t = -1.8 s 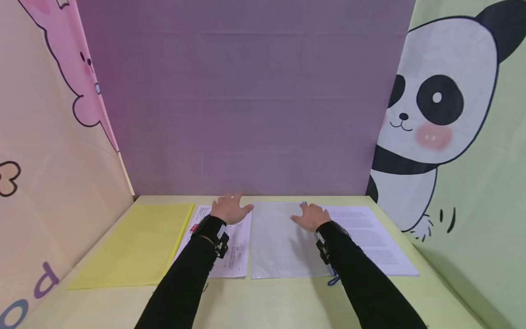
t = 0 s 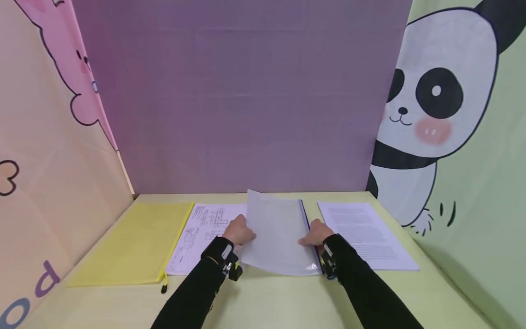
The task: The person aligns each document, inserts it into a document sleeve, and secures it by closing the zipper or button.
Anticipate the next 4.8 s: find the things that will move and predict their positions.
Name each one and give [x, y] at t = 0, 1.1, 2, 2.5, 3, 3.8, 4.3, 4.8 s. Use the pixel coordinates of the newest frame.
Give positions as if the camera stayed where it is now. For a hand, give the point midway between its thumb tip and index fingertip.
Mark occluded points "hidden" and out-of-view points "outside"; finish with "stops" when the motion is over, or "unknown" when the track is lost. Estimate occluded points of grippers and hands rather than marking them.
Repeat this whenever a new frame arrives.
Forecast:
clear document sleeve with blue zipper: [278, 234] [253, 241] [244, 242] [244, 243] [246, 244] stops
left hand: [251, 232] [257, 254] [256, 255] [257, 254] [265, 267] [263, 276] stops
right hand: [307, 239] [285, 246] [273, 279] [280, 289] [279, 295] [271, 304] [271, 298] [276, 287]

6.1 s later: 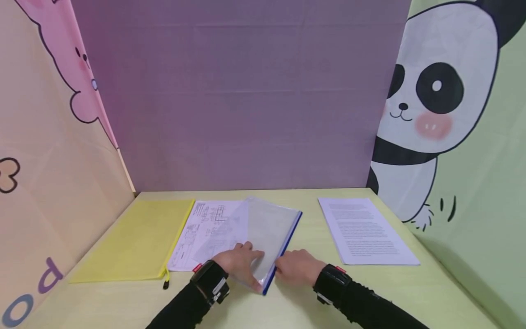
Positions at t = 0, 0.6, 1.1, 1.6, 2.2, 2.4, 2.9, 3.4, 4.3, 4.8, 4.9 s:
right hand: [281, 272] [282, 270] [285, 264] [285, 262] [281, 272] [279, 275] [280, 275] [286, 269] [291, 264] [295, 264] [296, 262]

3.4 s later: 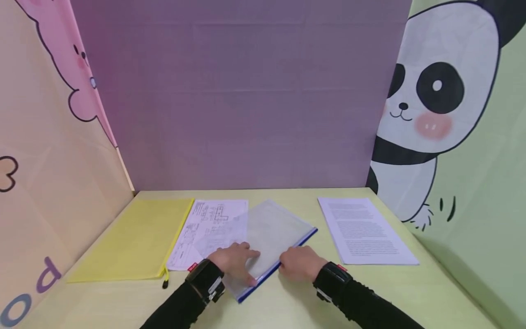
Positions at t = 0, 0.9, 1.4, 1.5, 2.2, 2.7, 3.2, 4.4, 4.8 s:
right hand: [285, 268] [291, 264] [295, 263] [296, 261] [301, 258] [304, 256] [307, 253] [316, 246] [318, 245]

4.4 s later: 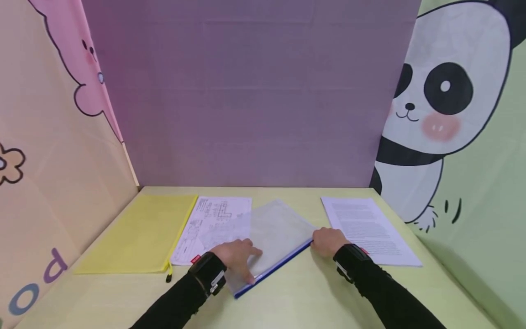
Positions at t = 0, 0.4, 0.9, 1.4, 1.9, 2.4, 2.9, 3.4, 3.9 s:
right hand: [319, 245] [321, 244] [326, 240] [329, 239] [336, 232] [369, 228] [397, 240] [391, 242] [390, 242]

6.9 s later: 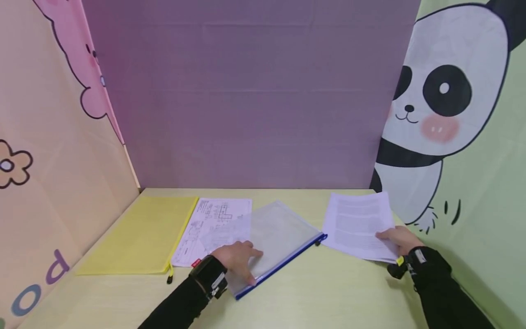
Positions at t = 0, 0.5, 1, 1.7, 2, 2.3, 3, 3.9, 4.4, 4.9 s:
clear document sleeve with blue zipper: [261, 244] [258, 243] [255, 243] [249, 239] [248, 238] [243, 235] [240, 234] stops
printed text document: [359, 226] [356, 224] [353, 226] [351, 219] [347, 222] [345, 217] [329, 207] [307, 216] [305, 223] [303, 229]
left hand: [262, 269] [266, 270] [264, 272] [267, 267] [266, 264] [265, 261] [264, 253] [263, 254] [267, 254] [268, 253]
right hand: [381, 234] [378, 234] [378, 234] [376, 229] [372, 230] [370, 227] [348, 217] [325, 223] [323, 230] [322, 234]

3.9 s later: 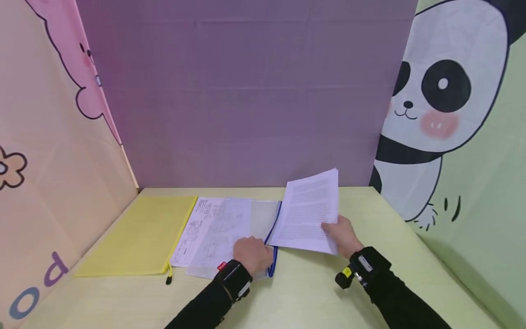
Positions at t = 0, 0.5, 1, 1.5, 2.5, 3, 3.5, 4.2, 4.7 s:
printed text document: [307, 214] [304, 221] [303, 228] [302, 233] [296, 232] [292, 232] [287, 233] stops
right hand: [325, 221] [323, 228] [321, 232] [322, 238] [315, 237] [312, 238] [306, 238] [314, 241] [316, 241]

